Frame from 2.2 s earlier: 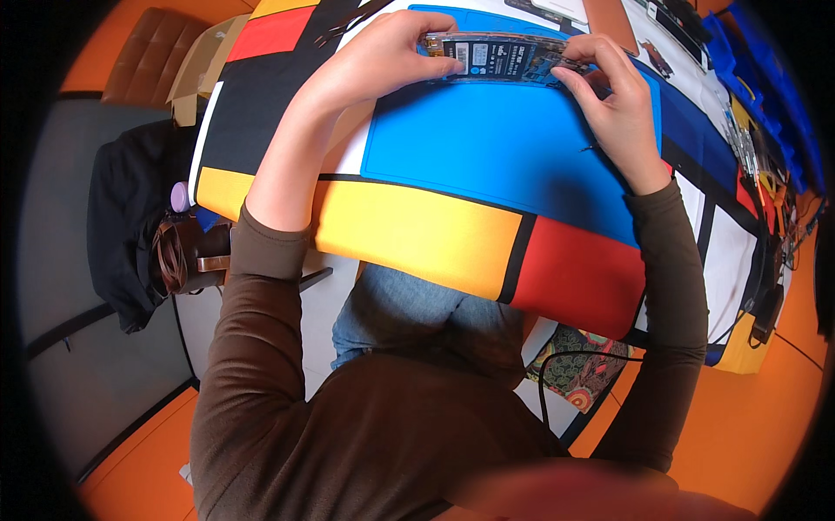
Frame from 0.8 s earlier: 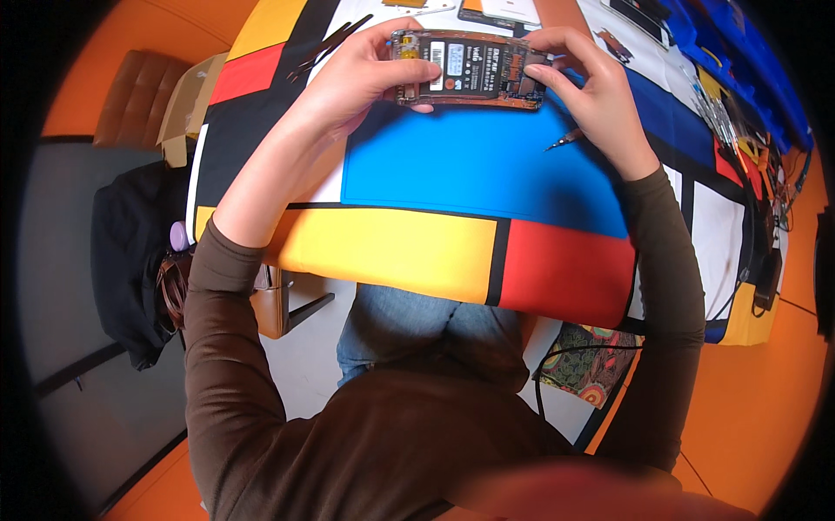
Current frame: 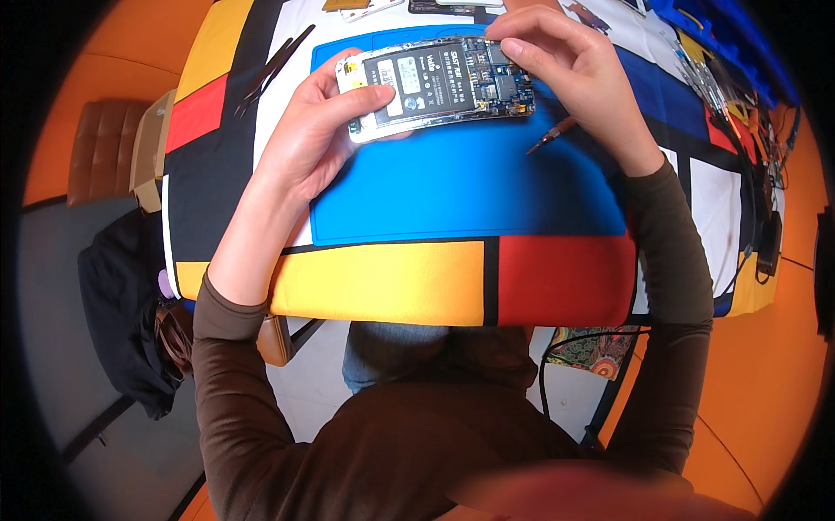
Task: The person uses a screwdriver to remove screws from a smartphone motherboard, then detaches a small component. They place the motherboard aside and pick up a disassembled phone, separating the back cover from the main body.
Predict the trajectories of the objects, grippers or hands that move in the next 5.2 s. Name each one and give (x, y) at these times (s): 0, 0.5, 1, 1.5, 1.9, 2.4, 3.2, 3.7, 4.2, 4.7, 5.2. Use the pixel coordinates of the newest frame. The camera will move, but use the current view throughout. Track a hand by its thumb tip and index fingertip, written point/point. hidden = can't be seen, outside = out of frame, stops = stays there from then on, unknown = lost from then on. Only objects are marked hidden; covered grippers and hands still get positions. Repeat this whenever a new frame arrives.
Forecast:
opened smartphone with black battery: (437, 86) (439, 86) (449, 100) (450, 132) (445, 127) (446, 128) (447, 125) (442, 124) stops
left hand: (387, 88)/(388, 57) (388, 93)/(386, 61) (400, 99)/(416, 69) (421, 107)/(447, 84) (421, 104)/(441, 81) (423, 106)/(442, 82) (425, 104)/(444, 81) (422, 103)/(443, 79) (421, 102)/(443, 79) (424, 111)/(446, 85) (419, 106)/(442, 80)
right hand: (504, 50)/(491, 43) (515, 34)/(507, 29) (505, 70)/(487, 41) (475, 104)/(459, 43) (476, 110)/(461, 41) (476, 104)/(466, 45) (476, 97)/(458, 41) (481, 101)/(435, 44) (483, 98)/(434, 48) (485, 98)/(425, 54) (479, 99)/(420, 50)

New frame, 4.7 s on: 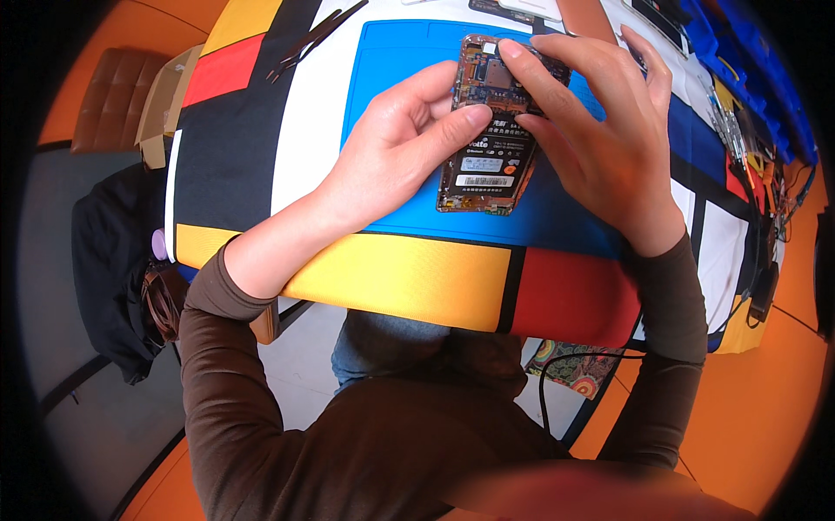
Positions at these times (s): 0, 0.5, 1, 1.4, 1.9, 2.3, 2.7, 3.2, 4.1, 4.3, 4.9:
opened smartphone with black battery: (493, 125) (492, 129) (496, 142) (488, 154) (477, 169) (477, 169) (478, 168) (477, 166) (481, 155) (483, 153) (493, 136)
left hand: (486, 111)/(506, 89) (480, 104)/(502, 83) (485, 111)/(506, 94) (487, 118)/(504, 111) (481, 105)/(496, 109) (476, 103)/(494, 104) (474, 99)/(490, 99) (472, 100)/(489, 98) (475, 99)/(489, 95) (476, 98)/(491, 96) (475, 100)/(483, 105)
right hand: (539, 110)/(499, 54) (534, 109)/(494, 49) (545, 88)/(513, 60) (534, 100)/(515, 49) (514, 108)/(497, 63) (518, 107)/(501, 67) (517, 103)/(505, 63) (512, 103)/(502, 66) (519, 98)/(516, 55) (521, 96)/(521, 52) (539, 79)/(541, 39)

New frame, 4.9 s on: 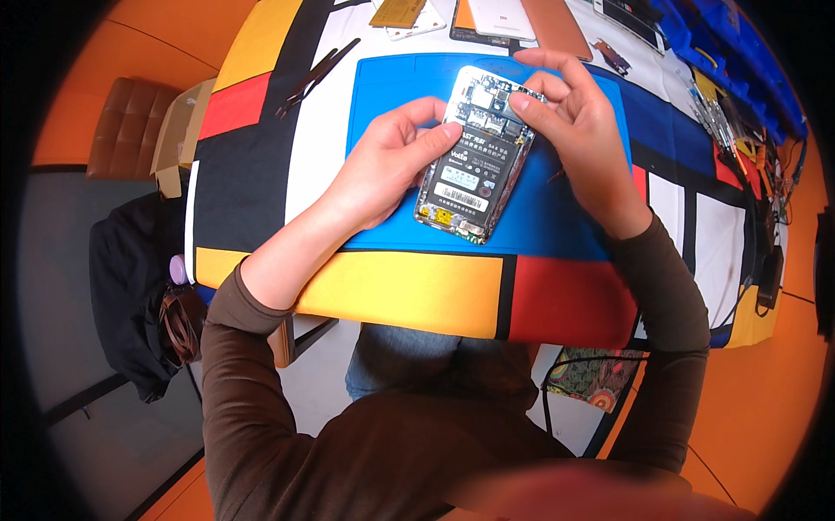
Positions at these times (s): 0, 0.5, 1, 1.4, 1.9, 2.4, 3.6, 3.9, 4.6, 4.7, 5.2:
opened smartphone with black battery: (478, 155) (475, 152) (476, 160) (468, 170) (458, 167) (419, 122) (408, 113) (311, 88) (398, 4) (398, 4) (403, 17)
left hand: (458, 124)/(467, 128) (459, 130)/(462, 130) (452, 127)/(461, 121) (453, 124)/(461, 101) (447, 111)/(459, 91) (400, 76)/(413, 51) (399, 73)/(407, 56) (314, 45)/(320, 43) outside outside outside
right hand: (512, 98)/(513, 61) (511, 106)/(512, 64) (508, 101)/(504, 64) (510, 109)/(500, 66) (501, 98)/(496, 71) (475, 172)/(462, 113) (467, 185)/(454, 127) (458, 178)/(452, 127) (452, 175)/(443, 135) (449, 176)/(443, 137) (442, 171)/(436, 134)

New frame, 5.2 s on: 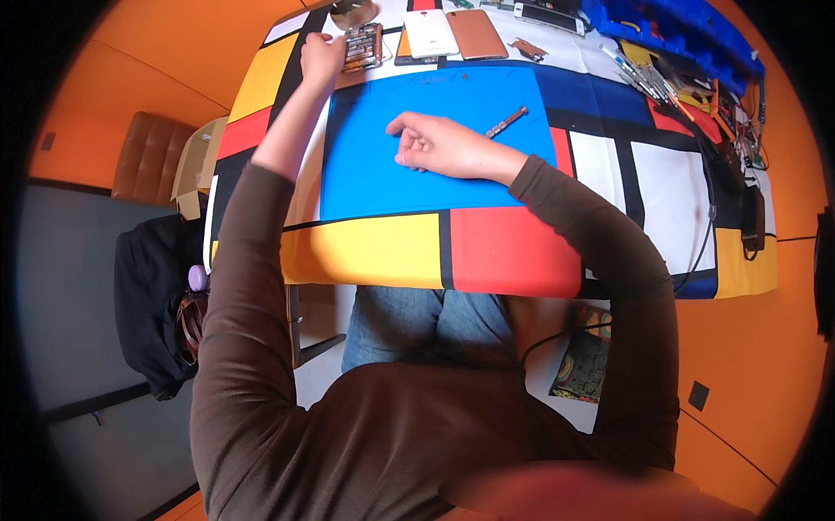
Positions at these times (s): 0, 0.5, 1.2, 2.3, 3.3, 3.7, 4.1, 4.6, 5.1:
rose-gold phone back cover: (476, 34) (476, 34) (476, 34) hidden (464, 56) (399, 122) (391, 129) (391, 124) (394, 119)
left hand: (343, 40)/(328, 41) (313, 117)/(310, 114) (324, 119)/(329, 116) (325, 135)/(328, 131) (321, 126)/(318, 110) (365, 96)/(378, 88) (370, 112)/(379, 104) (369, 119)/(378, 104) (383, 135)/(397, 114)
right hand: (396, 162)/(393, 138) (403, 152)/(395, 143) (410, 150)/(404, 145) (496, 45)/(497, 47) (496, 64)/(492, 73) (432, 120)/(433, 127) (406, 192)/(407, 119) (415, 185)/(405, 123) (415, 186)/(409, 118)

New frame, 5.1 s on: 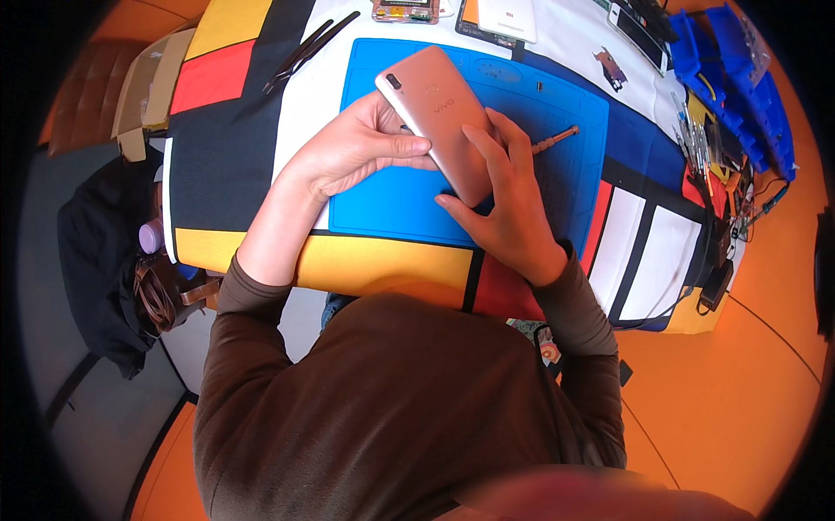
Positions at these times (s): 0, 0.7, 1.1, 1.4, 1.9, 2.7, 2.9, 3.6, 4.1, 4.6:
rose-gold phone back cover: (446, 122) (463, 113) (480, 108) (483, 108) (487, 109) (499, 110) (505, 112) (508, 116) (504, 117) (484, 125)
phone body with silver battery: hidden (442, 134) (447, 131) (447, 132) (445, 133) (443, 139) (441, 140) (434, 135) (430, 135) (409, 131)
left hand: (426, 138)/(442, 101) (427, 136)/(445, 114) (426, 138)/(448, 109) (425, 140)/(449, 115) (424, 141)/(448, 118) (419, 146)/(442, 104) (417, 144)/(438, 103) (409, 134)/(423, 91) (404, 133)/(422, 96) (378, 127)/(397, 87)
right hand: (444, 199)/(467, 127) (472, 181)/(486, 119) (510, 164)/(503, 114) (514, 165)/(504, 113) (522, 165)/(508, 113) (530, 153)/(513, 120) (520, 152)/(508, 134) (512, 151)/(515, 127) (509, 152)/(518, 123) (487, 164)/(500, 122)

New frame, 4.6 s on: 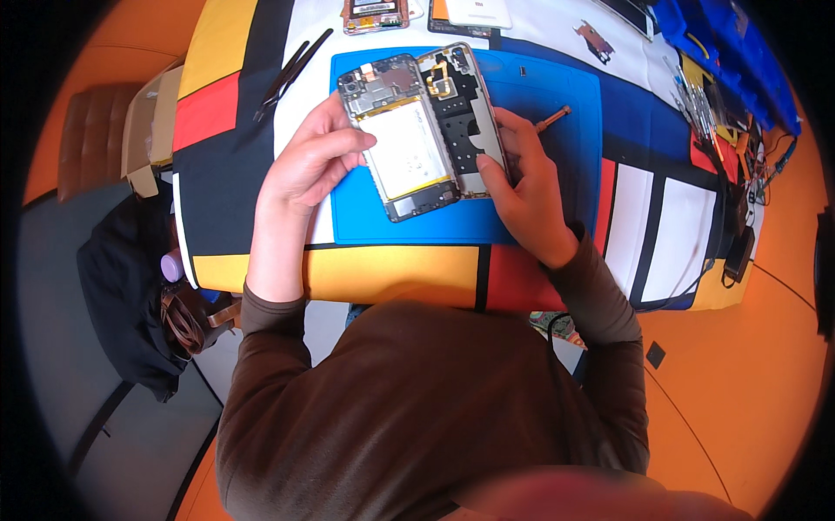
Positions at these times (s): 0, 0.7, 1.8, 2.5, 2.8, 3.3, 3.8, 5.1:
rose-gold phone back cover: (465, 120) (452, 155) (483, 126) (485, 121) (485, 122) (486, 122) (475, 134) (454, 159)
phone body with silver battery: (398, 137) (363, 128) (407, 144) (404, 139) (403, 139) (403, 138) (398, 129) (382, 123)
left hand: (366, 137)/(381, 95) (328, 124)/(332, 92) (380, 145)/(393, 92) (373, 142)/(387, 87) (375, 140)/(388, 85) (372, 141)/(388, 85) (358, 141)/(369, 104) (343, 134)/(350, 92)
right hand: (480, 158)/(486, 114) (480, 173)/(471, 125) (508, 150)/(515, 103) (514, 146)/(524, 98) (516, 146)/(524, 99) (514, 148)/(522, 101) (499, 156)/(498, 112) (485, 163)/(475, 134)

